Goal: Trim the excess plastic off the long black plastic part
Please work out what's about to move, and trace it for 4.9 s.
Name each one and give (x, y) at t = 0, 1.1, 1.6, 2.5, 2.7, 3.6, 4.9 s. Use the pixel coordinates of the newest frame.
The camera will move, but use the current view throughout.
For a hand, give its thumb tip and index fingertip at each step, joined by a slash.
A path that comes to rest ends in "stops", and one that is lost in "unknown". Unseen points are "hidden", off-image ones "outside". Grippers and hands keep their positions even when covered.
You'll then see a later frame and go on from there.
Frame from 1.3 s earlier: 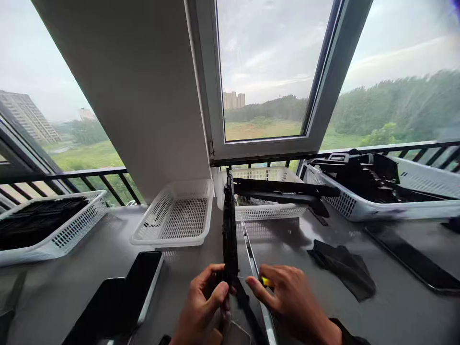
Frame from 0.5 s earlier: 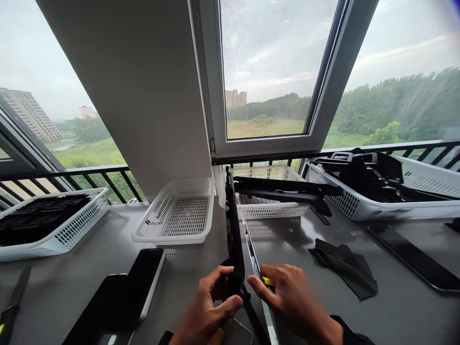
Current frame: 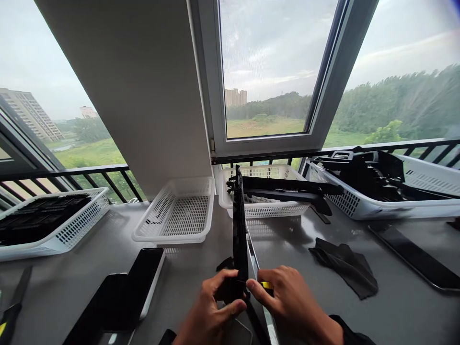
long black plastic part: (240, 240) (237, 237) (238, 232) (236, 218) (233, 216) (233, 216) (224, 220)
yellow-handled trimming knife: (264, 285) (263, 289) (265, 283) (265, 286) (266, 280) stops
left hand: (243, 304)/(237, 273) (239, 295)/(238, 273) (237, 288)/(239, 275) (238, 287)/(237, 272) (237, 285)/(237, 272) (236, 286)/(238, 273) (226, 274)/(230, 266)
right hand: (243, 280)/(267, 301) (243, 286)/(267, 303) (245, 278)/(267, 295) (244, 282)/(268, 300) (246, 277)/(268, 296) (249, 273)/(271, 291) (247, 277)/(269, 290)

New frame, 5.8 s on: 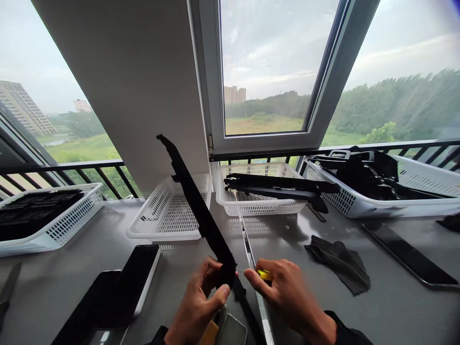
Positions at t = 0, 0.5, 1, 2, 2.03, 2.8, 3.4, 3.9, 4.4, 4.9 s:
long black plastic part: (203, 216) (220, 215) (218, 229) (209, 222) (211, 222) (226, 234) (247, 238) (245, 236) (252, 238) (251, 242)
yellow-handled trimming knife: (262, 274) (267, 266) (261, 274) (256, 278) (255, 278) (258, 275) (281, 250) (265, 267) (264, 267) (261, 272)
left hand: (229, 284)/(223, 279) (228, 291)/(225, 282) (230, 296)/(228, 283) (235, 304)/(238, 285) (235, 304)/(238, 284) (233, 284)/(227, 298) (235, 289)/(235, 259) (232, 280)/(235, 258) (233, 287)/(236, 263) (235, 286)/(238, 264)
right hand: (243, 268)/(269, 287) (248, 263)/(270, 283) (243, 267)/(263, 288) (241, 271)/(257, 290) (242, 270)/(257, 290) (240, 270)/(258, 290) (264, 242)/(280, 263) (247, 262)/(266, 279) (247, 265)/(265, 282) (243, 266)/(262, 285)

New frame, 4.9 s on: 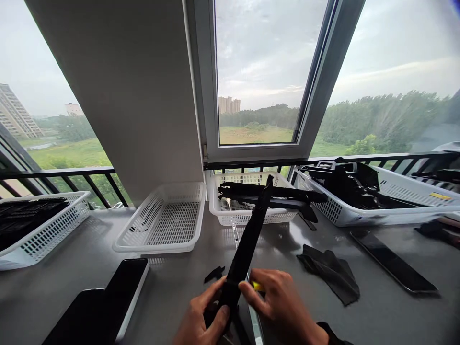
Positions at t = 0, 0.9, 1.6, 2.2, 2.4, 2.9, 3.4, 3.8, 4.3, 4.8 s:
long black plastic part: (244, 254) (242, 258) (226, 269) (222, 272) (221, 274) (215, 278) (221, 277) (227, 285) (235, 289) (236, 293)
yellow-handled trimming knife: (255, 286) (270, 267) (250, 293) (244, 294) (246, 283) (252, 288) (259, 280) (259, 278) stops
left hand: (228, 303)/(232, 278) (230, 330)/(231, 272) (220, 306)/(222, 266) (220, 302)/(208, 261) (222, 303)/(205, 261) (215, 299)/(208, 261) (217, 301)/(216, 264) (224, 298)/(229, 280) (227, 309)/(233, 283) (224, 312)/(226, 271)
right hand: (237, 280)/(256, 300) (252, 260)/(269, 282) (233, 284)/(251, 303) (228, 290)/(242, 305) (233, 280)/(244, 301) (234, 282)/(254, 305) (240, 275)/(260, 298) (243, 273)/(261, 291) (240, 274)/(254, 290) (245, 267)/(263, 290)

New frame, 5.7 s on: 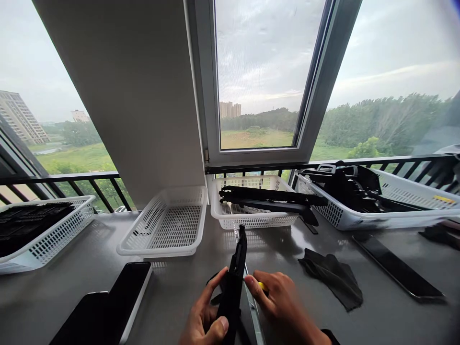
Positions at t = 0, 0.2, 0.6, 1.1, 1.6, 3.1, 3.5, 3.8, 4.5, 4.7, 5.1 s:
long black plastic part: (231, 292) (230, 291) (229, 291) (228, 292) (222, 290) (226, 289) (227, 290) (231, 293) (227, 294) (219, 300) (227, 303)
yellow-handled trimming knife: (259, 286) (259, 285) (258, 288) (257, 291) (241, 293) (240, 296) (242, 298) (243, 299) (245, 298) (240, 319) (242, 324)
left hand: (225, 316)/(225, 268) (224, 315)/(223, 268) (224, 318)/(223, 269) (224, 319)/(220, 268) (226, 309)/(213, 268) (227, 312)/(217, 270) (222, 305)/(219, 268) (222, 307)/(228, 274) (222, 307)/(228, 272) (225, 310)/(232, 275) (233, 327)/(235, 270)
right hand: (244, 278)/(260, 304) (243, 277)/(261, 303) (243, 279)/(262, 304) (241, 285)/(260, 308) (239, 288)/(252, 314) (238, 294)/(243, 321) (239, 299)/(245, 323) (239, 297)/(243, 319) (241, 299)/(265, 321) (238, 315)/(266, 331) (238, 324)/(269, 337)

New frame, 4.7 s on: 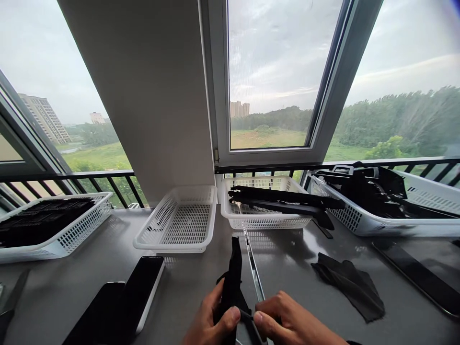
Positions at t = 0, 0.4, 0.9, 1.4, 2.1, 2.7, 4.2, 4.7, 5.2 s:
long black plastic part: (231, 297) (238, 301) (238, 310) (237, 305) (237, 304) (234, 302) (239, 294) (242, 303) (234, 299)
yellow-handled trimming knife: (252, 318) (254, 323) (260, 288) (255, 297) (260, 284) (260, 283) hidden (263, 271) (251, 300)
left hand: (237, 308)/(243, 274) (246, 325)/(246, 270) (243, 336)/(246, 278) (239, 327)/(240, 273) (240, 326)/(238, 268) (238, 319)/(235, 266) (245, 324)/(240, 269) (243, 319)/(242, 272) (236, 307)/(236, 267)
right hand: (250, 313)/(278, 333) (251, 322)/(282, 338) (256, 286)/(280, 306) (250, 292)/(274, 311) (257, 282)/(279, 305) (259, 280)/(282, 303) unknown

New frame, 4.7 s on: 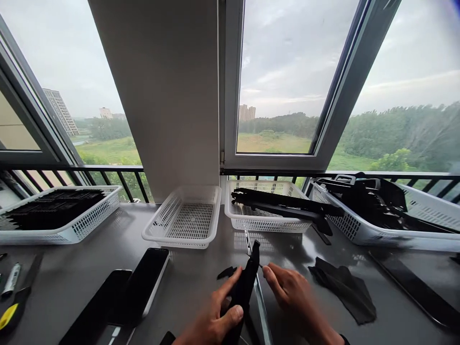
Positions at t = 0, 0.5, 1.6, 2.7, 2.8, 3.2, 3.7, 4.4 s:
long black plastic part: (242, 295) (235, 291) (233, 288) (235, 287) (234, 285) (234, 285) (236, 292) (244, 300)
yellow-handled trimming knife: (263, 268) (251, 293) (248, 298) (247, 293) (247, 292) (249, 290) (252, 287) (258, 299)
left hand: (243, 308)/(243, 268) (237, 296)/(237, 263) (235, 288)/(231, 260) (232, 281)/(218, 252) (233, 281)/(215, 253) (238, 286)/(234, 267) (238, 293)/(231, 259) (241, 313)/(249, 279)
right hand: (261, 268)/(275, 291) (248, 290)/(266, 317) (247, 295)/(265, 319) (246, 293)/(256, 318) (247, 291)/(255, 317) (245, 293)/(253, 319) (250, 288)/(265, 315) (255, 294)/(280, 316)

